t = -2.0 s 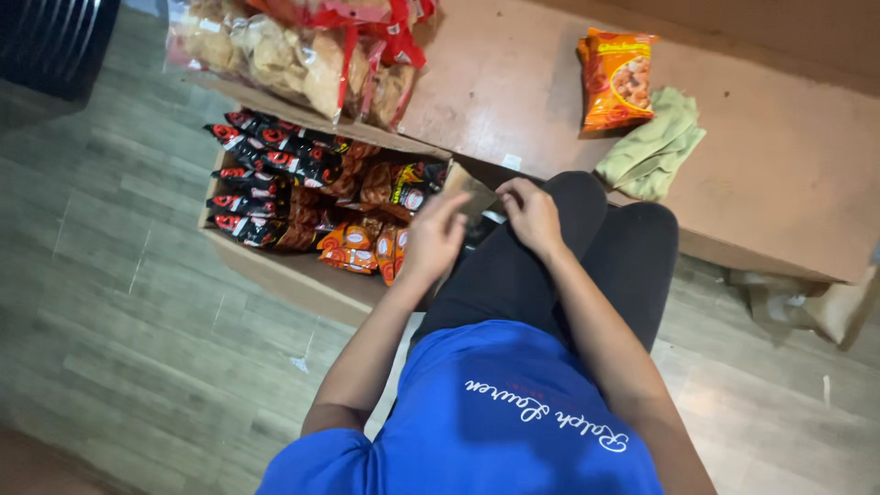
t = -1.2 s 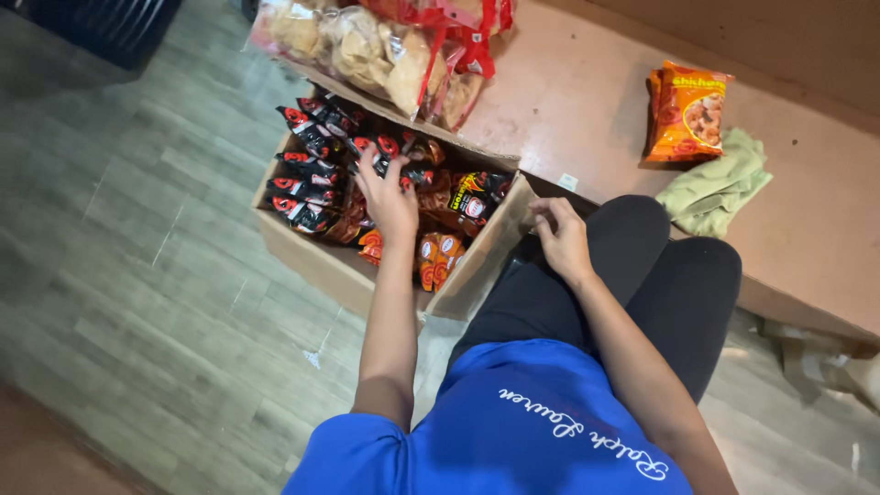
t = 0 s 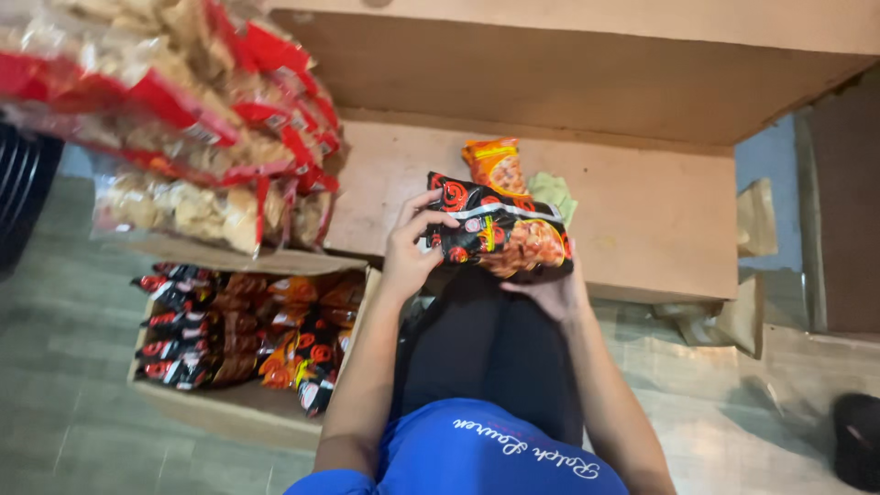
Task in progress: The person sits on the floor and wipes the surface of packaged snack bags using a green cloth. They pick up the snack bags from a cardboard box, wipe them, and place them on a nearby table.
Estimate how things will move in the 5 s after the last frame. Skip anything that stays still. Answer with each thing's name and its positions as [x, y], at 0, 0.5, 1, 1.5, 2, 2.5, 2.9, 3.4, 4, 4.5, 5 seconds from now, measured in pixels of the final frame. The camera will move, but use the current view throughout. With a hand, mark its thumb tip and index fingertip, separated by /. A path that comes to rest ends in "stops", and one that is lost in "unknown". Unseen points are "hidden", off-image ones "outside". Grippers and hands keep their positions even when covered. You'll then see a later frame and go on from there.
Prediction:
black snack bag bundle: [498, 231] [540, 207] [530, 220] [495, 221] [476, 208] stops
black snack bag bundle: [199, 286] [199, 286] [199, 286] [199, 286] [199, 286] [199, 286] [199, 286] [179, 283] [227, 299] [314, 301] [307, 323]
black snack bag bundle: [193, 346] [193, 346] [193, 346] [193, 346] [193, 346] [193, 346] [193, 346] [193, 346] [193, 346] [193, 346] [216, 335]
green cloth: [553, 195] [553, 195] [553, 195] [553, 195] [543, 211] [532, 227] stops
orange snack bag: [495, 165] [495, 165] [495, 165] [432, 150] [427, 143] stops
left hand: [456, 248]/[456, 227] [482, 186]/[476, 173] [503, 184]/[507, 192] [439, 147]/[410, 155] [468, 228]/[451, 202] [430, 303]/[427, 284] [294, 303]/[282, 293] [191, 255]/[143, 256] [243, 322]/[231, 323] [343, 347]/[340, 336] [236, 359]/[198, 330]
right hand: [575, 239]/[527, 238] [608, 206]/[580, 202] [593, 210]/[589, 201] [539, 194]/[542, 190] [540, 215]/[558, 193] [472, 258]/[465, 247] [349, 355]/[333, 351] [341, 350]/[326, 353] [324, 341]/[312, 311] [312, 309]/[327, 283] [316, 322]/[277, 282]

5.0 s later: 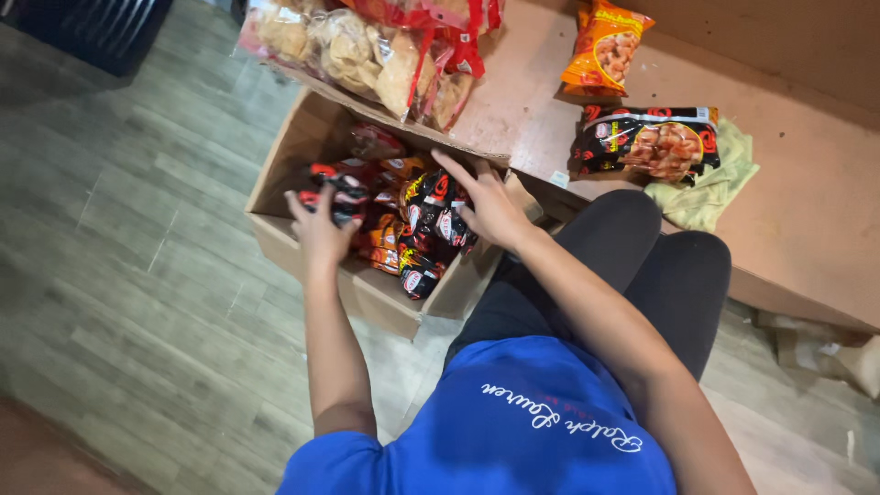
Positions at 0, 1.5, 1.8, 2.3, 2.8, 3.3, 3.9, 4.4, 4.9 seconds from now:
black snack bag bundle: [440, 213] outside outside [857, 154] [772, 96] [772, 116] [802, 129] [697, 249] [672, 246]
black snack bag bundle: [341, 197] [711, 54] [757, 52] [732, 86] [724, 77] stops
green cloth: [711, 180] [711, 180] [711, 180] [711, 180] [711, 180] [711, 180] [826, 202] [874, 231] [728, 187]
left hand: [364, 226]/[335, 185] [790, 8]/outside [858, 43]/[857, 40] [744, 19]/[749, 9] [723, 21]/[702, 37] [751, 70]/[720, 52] [823, 99]/[817, 93] [717, 234]/[703, 232] [664, 238]/[673, 205]
right hand: [457, 214]/[435, 158] outside outside outside [753, 63]/[753, 54] [775, 179]/[787, 181] [812, 214]/[843, 206] outside [671, 235]/[710, 190]

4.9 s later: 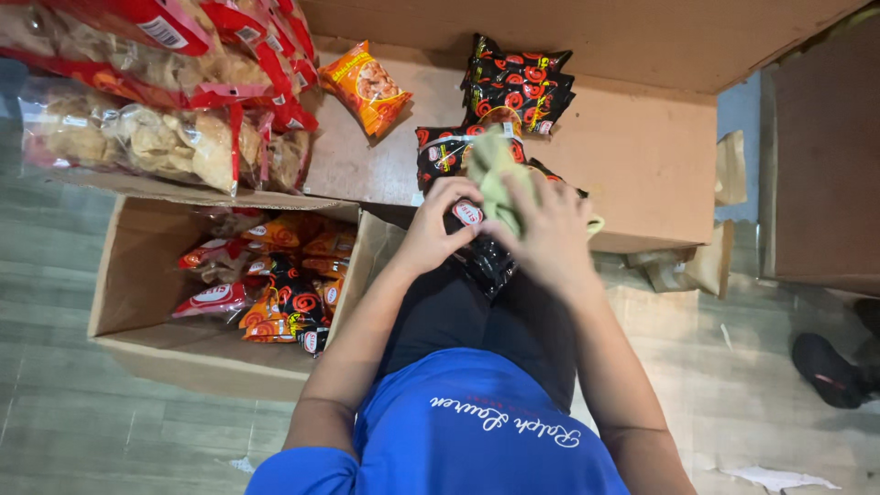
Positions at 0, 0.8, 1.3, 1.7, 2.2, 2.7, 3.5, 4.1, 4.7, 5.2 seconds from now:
black snack bag bundle: [495, 241] [507, 234] [518, 202] [511, 223] [496, 225] [510, 249] [504, 253] [507, 258] [510, 253] [496, 255]
green cloth: [512, 182] [570, 178] [441, 231] [507, 200] [600, 197] [585, 232] [566, 229] [564, 199] [564, 190] [522, 220]
left hand: [487, 236]/[482, 206] [496, 238]/[476, 168] [453, 245]/[459, 231] [446, 245]/[446, 228] [435, 245]/[431, 225] [458, 286]/[455, 281] [451, 264]/[445, 242] [457, 268]/[462, 268] [457, 261]/[461, 261] [453, 246]/[455, 241]
right hand: [489, 232]/[506, 186] [591, 208]/[600, 167] [462, 256]/[448, 227] [511, 241]/[548, 195] [593, 228]/[622, 198] [587, 255]/[606, 236] [572, 250]/[590, 243] [565, 215]/[581, 194] [555, 182]/[561, 165] [537, 264]/[557, 220]

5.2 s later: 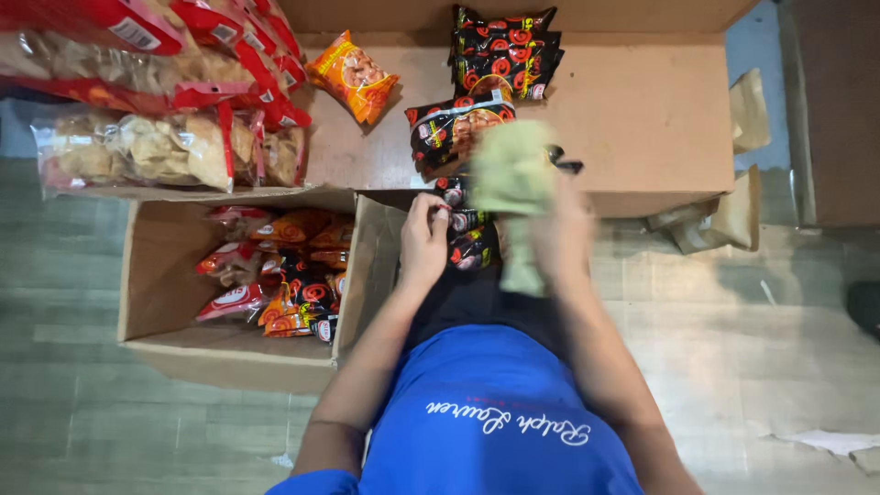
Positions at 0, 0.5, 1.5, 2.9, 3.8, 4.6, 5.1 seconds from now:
black snack bag bundle: [488, 220] [494, 209] [532, 199] [484, 227] [487, 219] [526, 206] [508, 219]
green cloth: [513, 182] [558, 150] [442, 203] [528, 186] [558, 187] [445, 234] [564, 181]
left hand: [444, 216]/[446, 210] [441, 213]/[443, 209] [457, 249]/[451, 249] [455, 268]/[446, 286] [466, 255]/[459, 259] [458, 261]/[455, 257] [465, 249]/[463, 232]
right hand: [535, 226]/[549, 177] [564, 147]/[574, 123] [452, 239]/[465, 202] [545, 209]/[559, 201] [572, 220]/[590, 197] [467, 243]/[459, 208] [574, 202]/[590, 183]

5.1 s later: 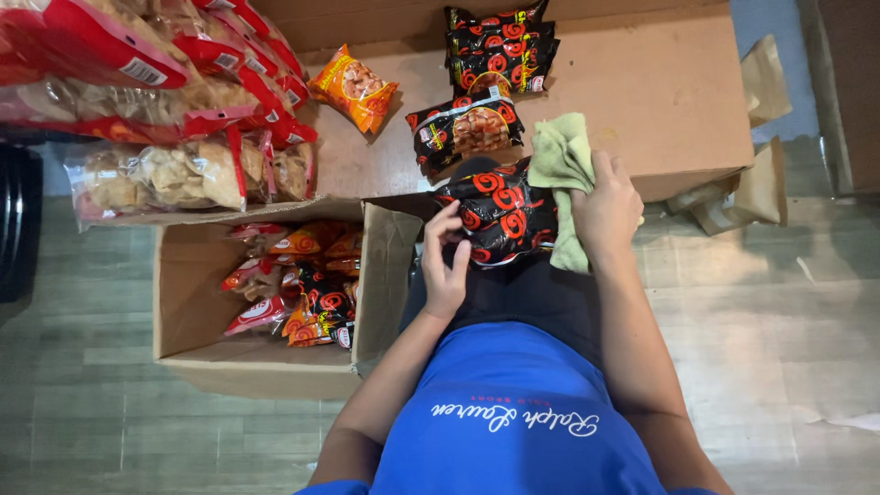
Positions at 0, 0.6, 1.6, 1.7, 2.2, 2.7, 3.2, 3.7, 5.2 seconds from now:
black snack bag bundle: [506, 214] [494, 219] [514, 208] [516, 204] [508, 212] [513, 224] [513, 231] [520, 226] [517, 213]
green cloth: [564, 172] [530, 176] [581, 172] [590, 172] [627, 166] [470, 201] [595, 176] [654, 151] [613, 198]
left hand: [466, 247]/[463, 231] [471, 228]/[464, 229] [474, 219]/[469, 223] [478, 213]/[474, 216] [449, 254]/[464, 262] [445, 275]/[461, 289] [448, 278]/[458, 297] [449, 279]/[453, 294] [474, 265]/[471, 261]
right hand: [577, 192]/[591, 171] [552, 199]/[553, 166] [576, 176]/[583, 149] [595, 180]/[602, 148] [638, 176]/[654, 154] [481, 211]/[492, 200] [597, 168]/[608, 153] [683, 164]/[696, 122] [629, 193]/[635, 179]

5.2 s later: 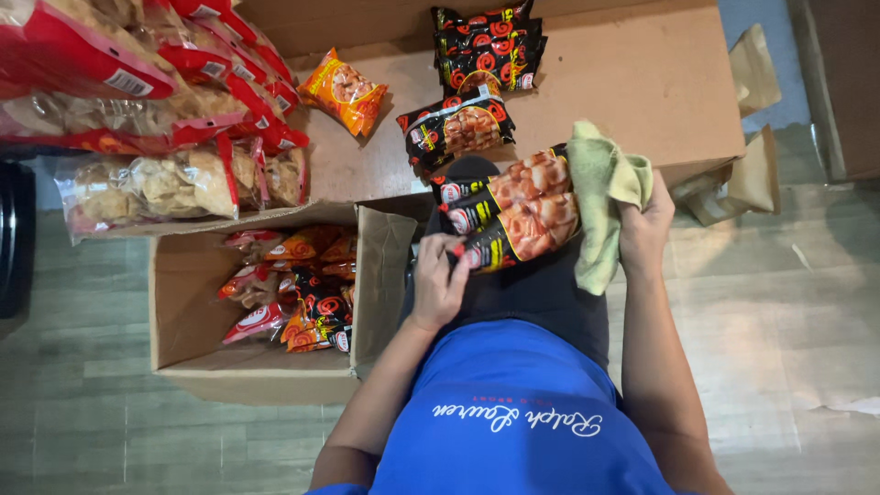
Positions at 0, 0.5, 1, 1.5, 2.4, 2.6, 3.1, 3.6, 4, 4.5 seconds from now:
black snack bag bundle: [509, 210] [520, 212] [505, 225] [506, 225] [499, 236] [507, 229] [509, 229] [506, 229] [508, 232] [512, 234]
green cloth: [605, 193] [441, 235] [574, 170] [578, 172] [526, 174] [571, 165] [574, 165] [562, 159] [472, 207] [564, 167]
left hand: [468, 265]/[465, 261] [454, 272]/[455, 258] [451, 270]/[459, 273] [452, 270]/[460, 274] [472, 266]/[458, 253] [474, 268]/[462, 256] [475, 267]/[464, 255] [474, 271]/[433, 214] [481, 282]/[455, 241] [481, 282]/[458, 250]
right hand: [621, 187]/[626, 172] [469, 257]/[448, 217] [593, 181]/[602, 162] [594, 180]/[606, 165] [550, 179]/[555, 175] [584, 168]/[589, 152] [587, 166]/[593, 154] [578, 163]/[586, 135] [477, 201]/[474, 185] [566, 159]/[566, 144]

